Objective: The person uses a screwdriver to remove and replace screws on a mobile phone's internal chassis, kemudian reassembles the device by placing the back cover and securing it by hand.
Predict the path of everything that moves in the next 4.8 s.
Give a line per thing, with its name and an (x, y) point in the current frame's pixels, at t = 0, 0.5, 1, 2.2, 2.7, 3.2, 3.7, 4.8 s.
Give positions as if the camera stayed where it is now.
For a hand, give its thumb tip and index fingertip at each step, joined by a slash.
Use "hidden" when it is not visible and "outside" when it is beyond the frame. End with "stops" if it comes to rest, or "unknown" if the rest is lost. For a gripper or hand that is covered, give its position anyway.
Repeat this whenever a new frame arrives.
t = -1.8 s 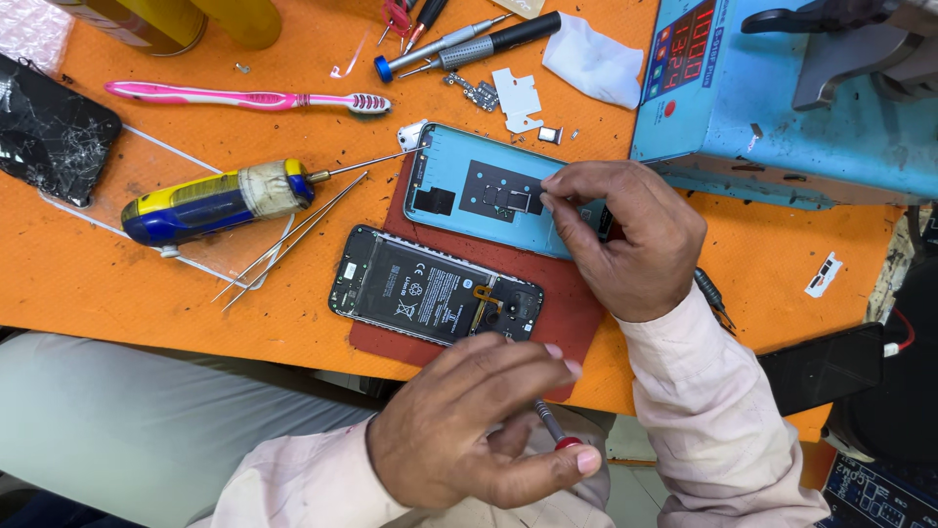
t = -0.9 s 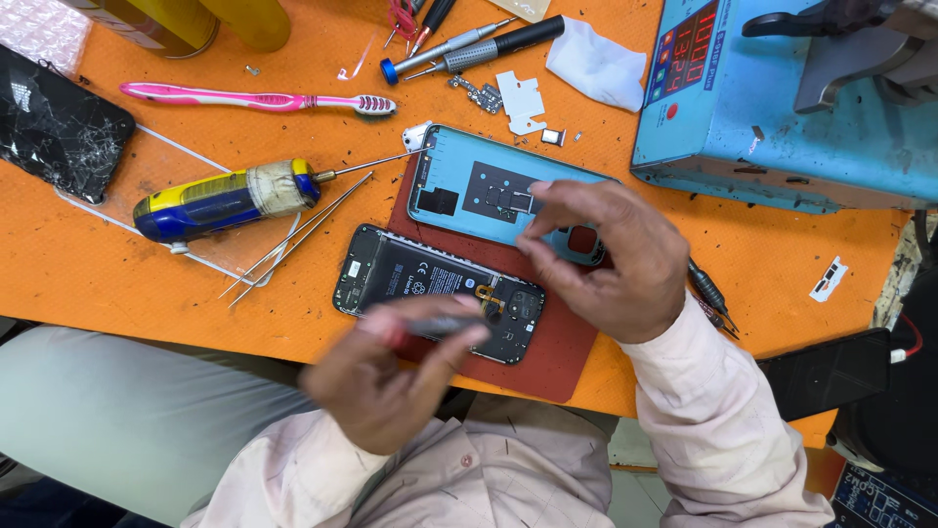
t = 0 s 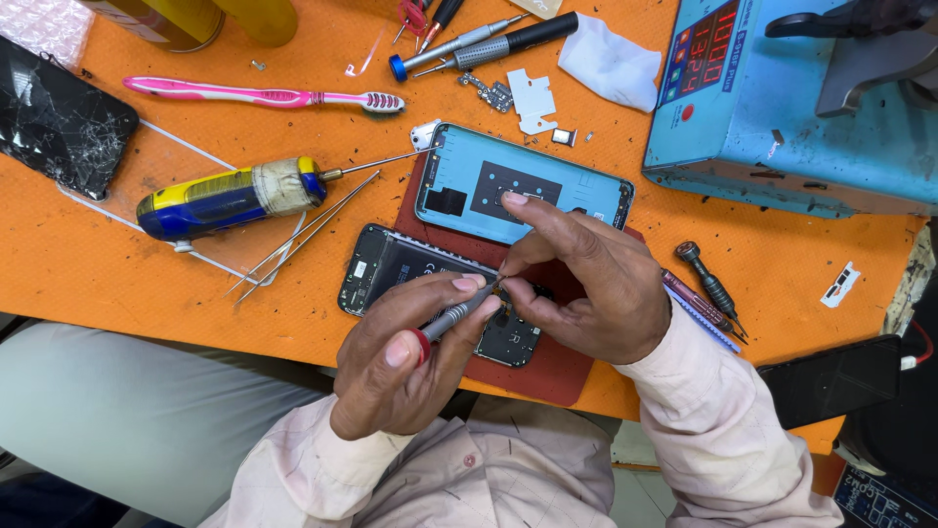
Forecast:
grey precision screwdriver with red cap: (450, 318) (488, 337) (524, 341) (541, 350) (540, 341) (542, 340) (418, 280) (432, 299)
left hand: (484, 312)/(418, 324) (502, 335)/(488, 347) (529, 358)/(543, 358) (536, 371)/(571, 371) (540, 365)/(581, 353) (536, 349)/(583, 356) (472, 300)/(397, 267) (469, 308)/(383, 287)
right hand: (507, 276)/(514, 196) (576, 242)/(606, 152) (598, 220)/(637, 140) (533, 223)/(538, 204) (576, 195)/(585, 186) (570, 201)/(584, 159) (546, 226)/(568, 171) (499, 280)/(514, 214)

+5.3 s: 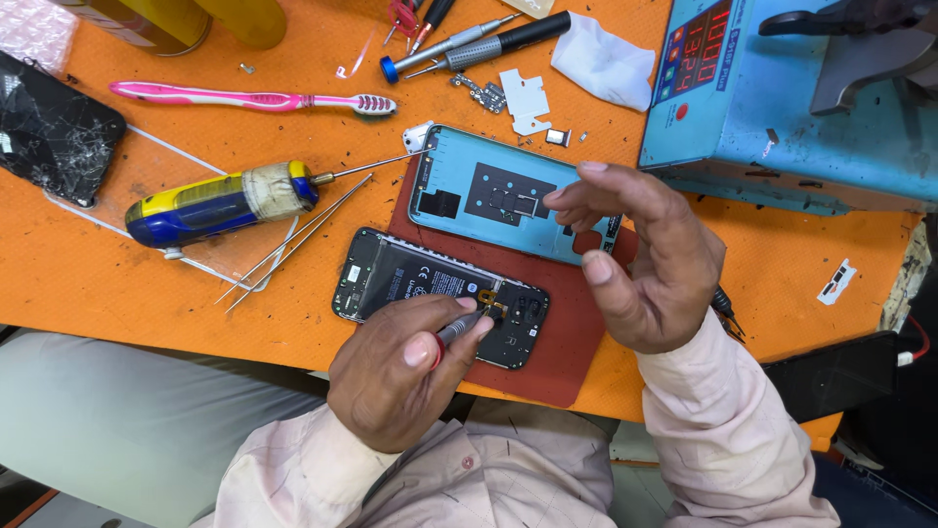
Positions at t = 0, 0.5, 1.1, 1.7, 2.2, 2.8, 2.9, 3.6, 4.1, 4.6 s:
grey precision screwdriver with red cap: (456, 330) (484, 318) (525, 350) (518, 336) (510, 330) (513, 339) (505, 332) (417, 304) (404, 296) (404, 297)
left hand: (482, 326)/(435, 315) (499, 322)/(469, 313) (506, 380)/(548, 368) (508, 375)/(541, 347) (525, 327)/(556, 331) (502, 357)/(540, 352) (503, 338)/(538, 343) (460, 306)/(363, 289) (448, 289)/(342, 286) (451, 291)/(341, 287)
right hand: (582, 253)/(595, 179) (601, 216)/(623, 155) (533, 230)/(541, 214) (517, 226)/(524, 212) (529, 222)/(534, 211) (548, 211)/(554, 200) (549, 214)/(551, 201) (525, 242)/(541, 189) (491, 284)/(497, 221) (491, 288)/(499, 222)

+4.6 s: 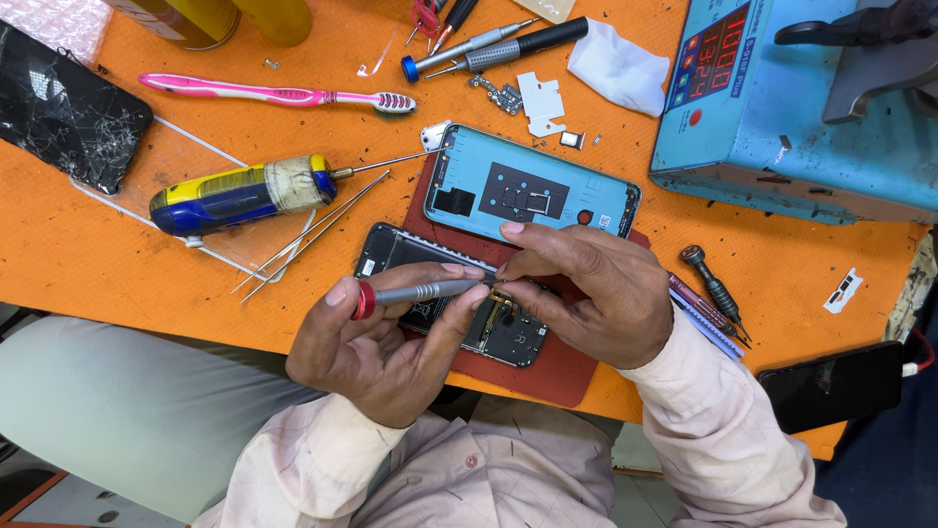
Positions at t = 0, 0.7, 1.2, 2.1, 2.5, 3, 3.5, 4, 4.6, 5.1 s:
grey precision screwdriver with red cap: (421, 292) (457, 341) (489, 334) (513, 343) (530, 373) (509, 347) (517, 349) (406, 294) (421, 289) (436, 303)
left hand: (464, 288)/(363, 278) (483, 337)/(436, 333) (502, 338)/(491, 330) (512, 381)/(542, 361) (504, 401)/(561, 400) (531, 363)/(553, 354) (511, 379)/(555, 367) (454, 299)/(343, 285) (464, 286)/(365, 275) (443, 314)/(464, 288)
right hand: (503, 287)/(515, 221) (531, 302)/(546, 196) (572, 240)/(604, 168) (526, 231)/(533, 214) (526, 223)/(533, 212) (557, 215)/(566, 209) (574, 212)/(580, 196) (518, 254)/(535, 213) (498, 284)/(515, 235) (498, 285)/(512, 236)

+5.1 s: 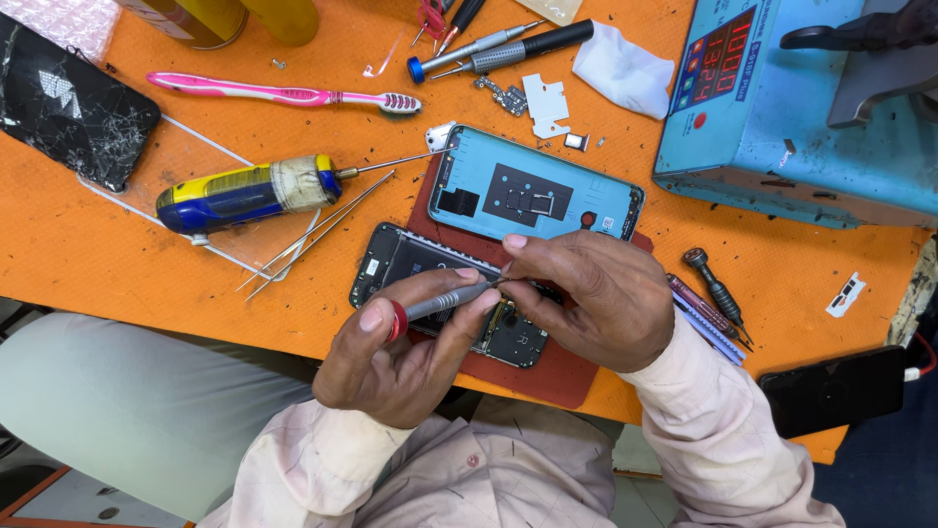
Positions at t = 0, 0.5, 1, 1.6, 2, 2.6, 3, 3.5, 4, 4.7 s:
grey precision screwdriver with red cap: (440, 304) (473, 342) (527, 352) (560, 386) (574, 387) (567, 386) (566, 371) (562, 373) (558, 369) (582, 401)
left hand: (447, 314)/(468, 288) (501, 343)/(449, 339) (534, 371)/(536, 357) (553, 388)/(609, 426) (572, 431)/(608, 429) (569, 379)/(624, 414) (558, 378)/(618, 389) (562, 400)/(606, 396) (557, 380)/(613, 380) (574, 417)/(643, 442)
right hand: (502, 285)/(516, 237) (570, 265)/(586, 195) (606, 227)/(632, 178) (618, 215)/(642, 170) (563, 214)/(571, 200) (528, 219)/(533, 203) (529, 215)/(537, 200) (552, 208)/(567, 201) (557, 204)/(574, 193) (545, 210)/(581, 171)

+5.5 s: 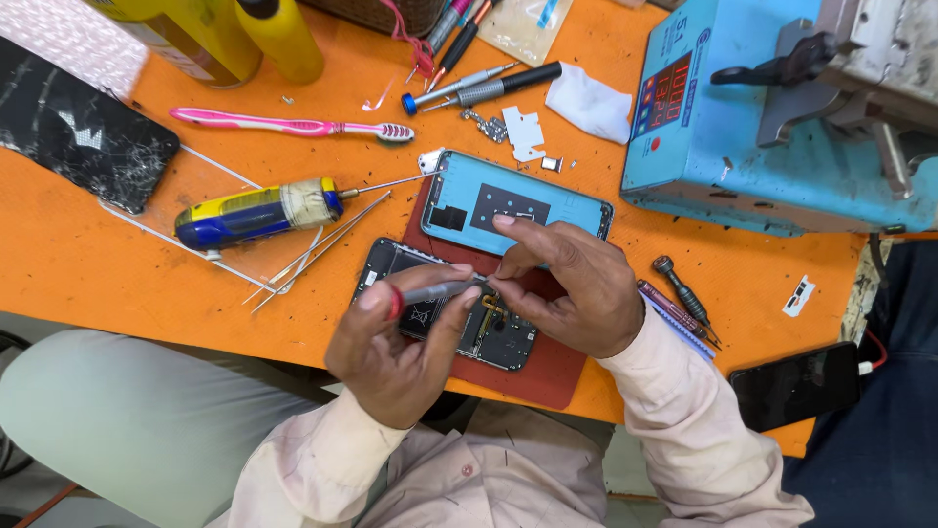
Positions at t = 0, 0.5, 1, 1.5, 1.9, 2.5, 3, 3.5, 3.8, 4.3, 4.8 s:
grey precision screwdriver with red cap: (432, 293) (461, 287) (462, 286) (487, 292) (507, 297) (536, 304) (549, 307) (533, 303) (536, 310) (541, 322) (534, 331)
left hand: (463, 301)/(392, 284) (490, 288)/(431, 262) (489, 290)/(435, 264) (529, 303)/(523, 273) (527, 318)/(565, 292) (548, 319)/(580, 302) (541, 334)/(579, 307) (542, 313)/(582, 296) (533, 315)/(570, 313) (523, 318)/(592, 333) (518, 338)/(576, 343)
right hand: (498, 278)/(504, 215) (508, 277)/(530, 191) (499, 285)/(525, 195) (626, 228)/(654, 169) (628, 227)/(658, 166) (633, 221)/(662, 167) (638, 219)/(663, 170) (633, 220)/(660, 170) (629, 221)/(657, 171) (626, 220)/(653, 174) (628, 240)/(653, 191)

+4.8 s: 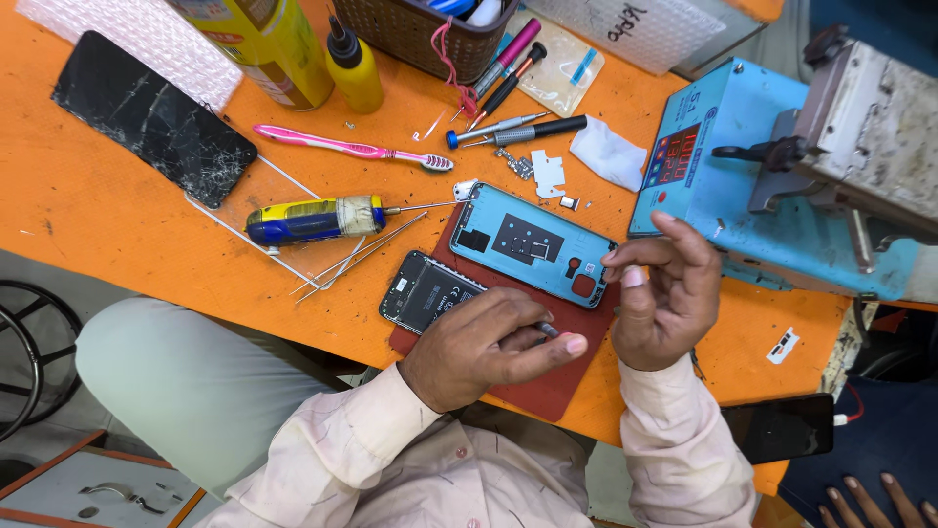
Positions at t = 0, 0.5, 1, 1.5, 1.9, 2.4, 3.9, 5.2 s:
grey precision screwdriver with red cap: (548, 330) (391, 268) (359, 239) (355, 256) (376, 253) (406, 250) stops
blue phone back cover: (532, 243) (532, 243) (532, 243) (532, 243) (532, 243) (532, 243) (543, 236) (533, 268)
left hand: (533, 337)/(582, 340) (414, 280)/(347, 242) (383, 249)/(345, 214) (352, 268)/(338, 268) (327, 285)/(332, 262) (398, 307)/(395, 271) (399, 290)/(387, 283) (410, 304)/(402, 285)
right hand: (636, 266)/(662, 227) (587, 315)/(609, 281) (553, 306)/(567, 272) (486, 288)/(514, 231) (467, 379)/(494, 306) (513, 350)/(545, 281) (591, 301)/(598, 288) (582, 328)/(594, 319)

